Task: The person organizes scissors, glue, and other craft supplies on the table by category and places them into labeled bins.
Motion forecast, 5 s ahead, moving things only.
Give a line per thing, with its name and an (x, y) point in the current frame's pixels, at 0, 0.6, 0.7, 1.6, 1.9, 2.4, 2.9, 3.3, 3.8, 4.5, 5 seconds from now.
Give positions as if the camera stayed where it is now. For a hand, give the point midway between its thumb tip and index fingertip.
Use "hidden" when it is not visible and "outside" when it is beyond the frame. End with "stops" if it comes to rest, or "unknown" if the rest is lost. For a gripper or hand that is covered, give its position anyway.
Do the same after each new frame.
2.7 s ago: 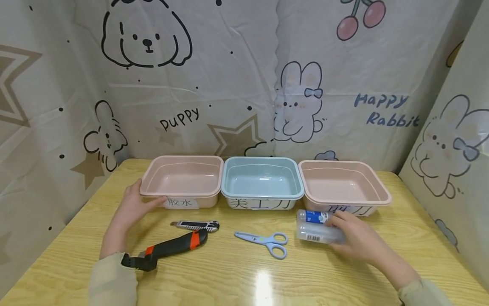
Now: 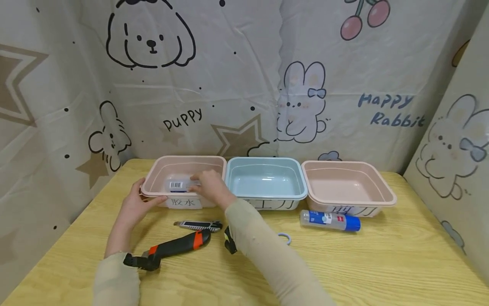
glue bottle with blue cap and blue label: (330, 220) (330, 220) (330, 220) (330, 220) (330, 220) (325, 220) (325, 220) (325, 226) (308, 228) (280, 219) (254, 205)
right hand: (191, 182) (197, 179) (198, 178) (252, 197) (274, 206) (306, 216) (321, 219) (319, 223) (305, 225) (276, 217) (251, 203)

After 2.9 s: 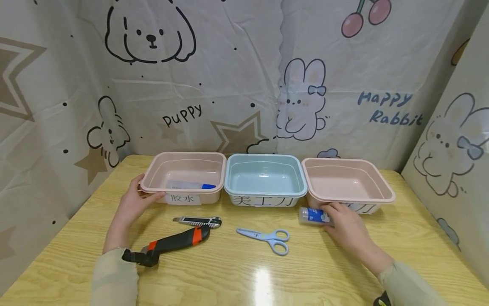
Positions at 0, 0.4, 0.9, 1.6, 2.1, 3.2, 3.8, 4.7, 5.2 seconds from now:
glue bottle with blue cap and blue label: (324, 217) (324, 222) (307, 225) (280, 215) (254, 201) (203, 178) (197, 169) (194, 170) (194, 178)
right hand: (319, 216) (318, 220) (304, 222) (276, 213) (250, 200) (202, 179) (196, 169) (194, 168) (204, 171)

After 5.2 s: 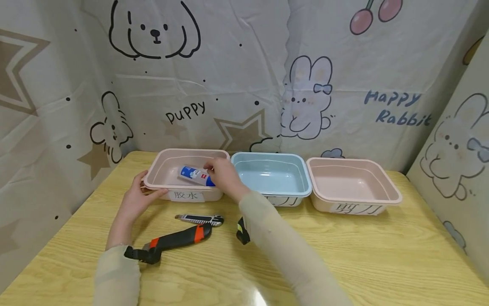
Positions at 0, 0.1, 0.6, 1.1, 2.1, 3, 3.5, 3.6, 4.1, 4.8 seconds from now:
large black and orange utility knife: (179, 237) (179, 237) (179, 237) (179, 237) (179, 237) (181, 240) (181, 239) (182, 237) (209, 215) (247, 180)
left hand: (159, 178) (158, 178) (159, 178) (162, 180) (182, 191) (195, 236) (188, 239) (190, 238) (215, 216) (251, 181)
right hand: (207, 169) (207, 169) (230, 173) (261, 179) (350, 181) (380, 191) stops

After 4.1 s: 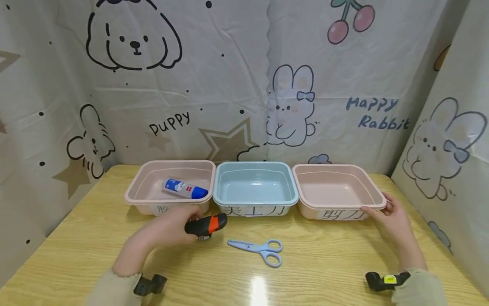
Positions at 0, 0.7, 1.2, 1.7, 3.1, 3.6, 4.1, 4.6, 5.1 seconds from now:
large black and orange utility knife: (195, 228) (233, 189) (249, 181) (253, 185) (255, 195) stops
small black and white utility knife: (187, 235) (187, 235) (187, 235) (187, 235) (187, 235) (187, 235) (187, 235) (187, 235) (196, 232)
left hand: (201, 229) (238, 190) (251, 181) (255, 183) (241, 188) (235, 190) (226, 203) (212, 217) (199, 233)

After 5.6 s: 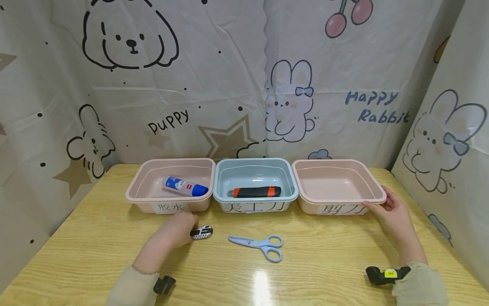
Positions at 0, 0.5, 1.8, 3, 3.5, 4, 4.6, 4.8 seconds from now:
small black and white utility knife: (194, 233) (199, 230) (236, 195) (254, 189) hidden hidden hidden hidden
left hand: (193, 233) (202, 233) (237, 194) (252, 187) (255, 190) (255, 218) (243, 241) (242, 239)

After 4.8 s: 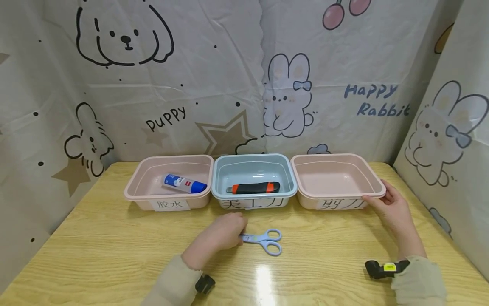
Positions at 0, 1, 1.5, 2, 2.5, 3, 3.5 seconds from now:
light blue scissors: (258, 239) (278, 223) (307, 208) (320, 189) (331, 180) (321, 187) (321, 186)
left hand: (241, 235) (262, 218) (286, 201) (300, 184) (312, 182) stops

